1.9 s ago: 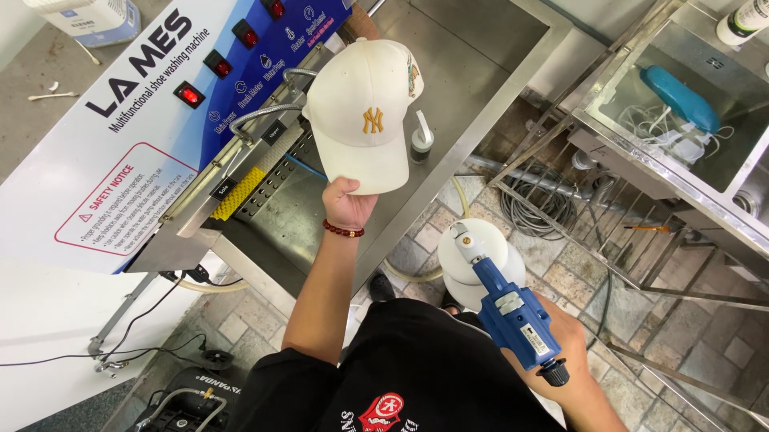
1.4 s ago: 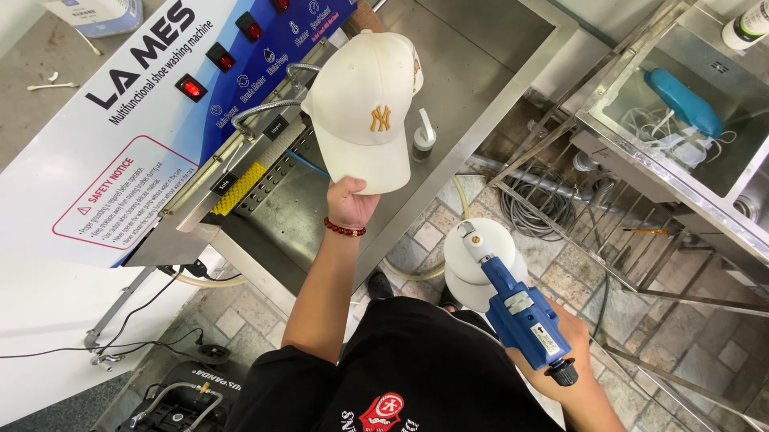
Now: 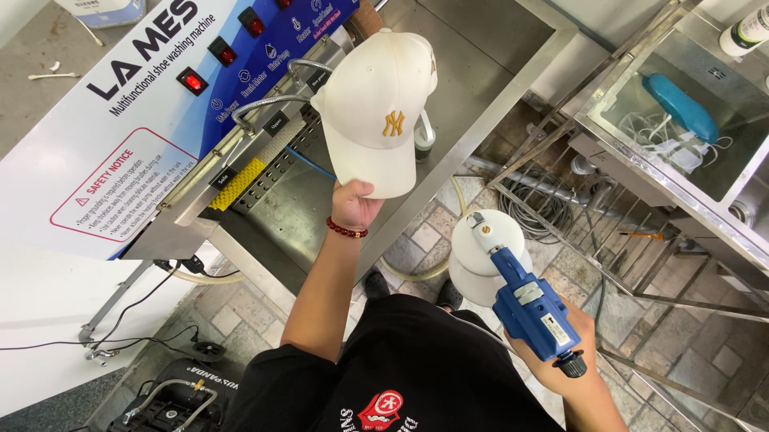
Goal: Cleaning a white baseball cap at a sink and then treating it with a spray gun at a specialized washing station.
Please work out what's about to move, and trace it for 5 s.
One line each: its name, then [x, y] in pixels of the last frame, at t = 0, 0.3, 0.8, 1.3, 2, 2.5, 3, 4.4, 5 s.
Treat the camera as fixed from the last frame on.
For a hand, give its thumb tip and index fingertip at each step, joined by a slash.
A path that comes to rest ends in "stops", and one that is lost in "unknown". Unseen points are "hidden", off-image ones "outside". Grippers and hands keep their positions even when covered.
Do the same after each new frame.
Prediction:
white baseball cap: [375, 113] [375, 113] [377, 118] [378, 119] [360, 113] [364, 124] [327, 128] [338, 146] [333, 144]
blue spray gun with white tank: [519, 295] [519, 295] [517, 293] [516, 297] [497, 293] [501, 286] [507, 292] [502, 307] [503, 304]
left hand: [367, 187]/[374, 147] [367, 188]/[374, 147] [366, 191]/[375, 151] [367, 192]/[375, 151] [364, 193]/[361, 146] [359, 196]/[351, 162] [329, 195]/[320, 157] [320, 217]/[324, 167] [350, 224]/[340, 184]
right hand: [509, 330]/[514, 307] [509, 331]/[516, 308] [510, 333]/[514, 305] [510, 334]/[515, 305] [504, 336]/[505, 301] [506, 336]/[510, 305] [507, 339]/[513, 313] [500, 340]/[500, 313] [499, 337]/[503, 306]

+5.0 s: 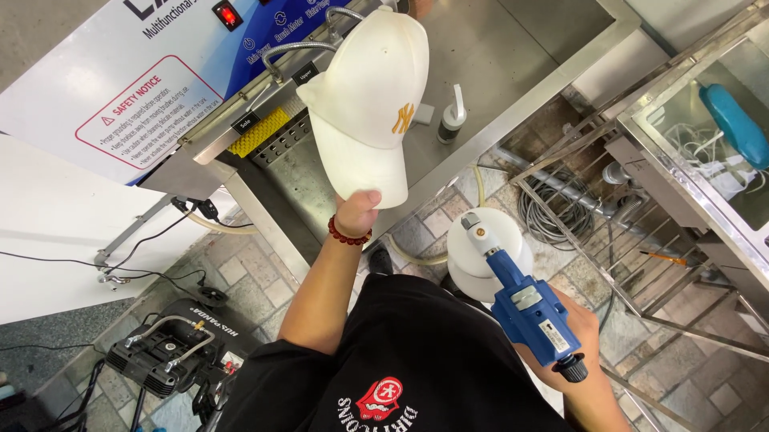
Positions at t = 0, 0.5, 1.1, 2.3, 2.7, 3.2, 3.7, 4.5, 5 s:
left hand: [372, 193]/[369, 152] [378, 194]/[379, 156] [385, 193]/[386, 160] [349, 185]/[357, 136] [328, 177]/[348, 125] [332, 181]/[349, 128] [334, 182]/[352, 128] [334, 183]/[354, 132] [337, 185]/[356, 132]

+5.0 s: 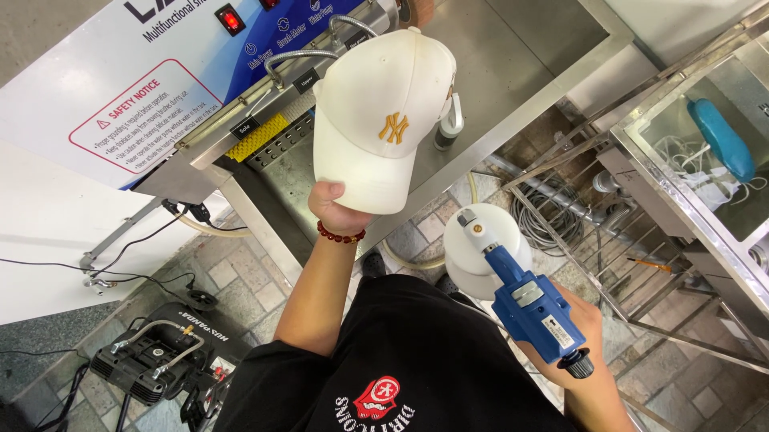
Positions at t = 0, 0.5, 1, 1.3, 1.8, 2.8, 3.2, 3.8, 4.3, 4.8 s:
white baseball cap: [380, 120] [381, 122] [381, 120] [379, 120] [366, 114] [362, 111] [365, 111] [367, 114] [370, 112] [364, 108]
left hand: [338, 184]/[358, 132] [337, 184]/[356, 133] [323, 172]/[348, 125] [329, 173]/[353, 126] [351, 185]/[360, 141] [379, 204]/[380, 166] [382, 205]/[383, 167] [384, 206]/[384, 168] [392, 202]/[385, 163] [389, 193]/[378, 159]

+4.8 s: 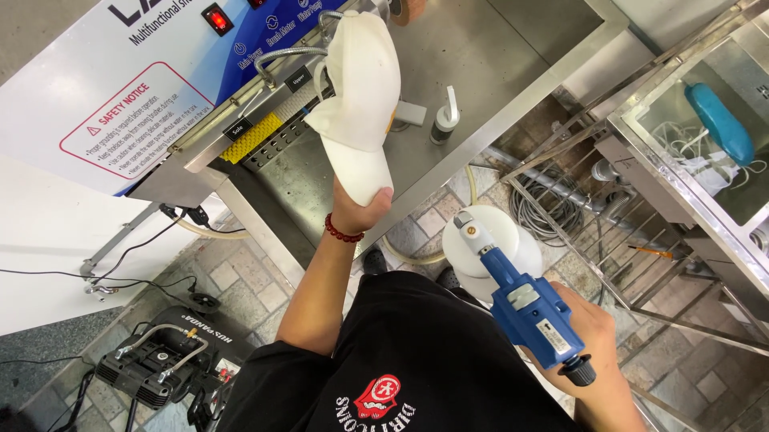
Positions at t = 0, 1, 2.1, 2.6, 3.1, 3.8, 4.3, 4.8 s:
white baseball cap: [359, 106] [362, 106] [363, 108] [359, 107] [340, 105] stops
blue spray gun with white tank: [519, 296] [510, 296] [517, 288] [515, 287] [523, 290] [518, 295] [526, 294] [546, 297]
left hand: [386, 191]/[374, 158] [386, 192]/[374, 154] [387, 196]/[378, 160] [380, 197]/[372, 161] [339, 184]/[339, 134] [340, 186]/[340, 134] [347, 189]/[343, 140] [359, 197]/[355, 155]
right hand: [512, 332]/[528, 298] [512, 334]/[525, 296] [510, 324]/[526, 288] [507, 321]/[523, 288] [508, 321]/[514, 298] [512, 331]/[523, 297] [508, 323]/[520, 298] [527, 327]/[536, 304]

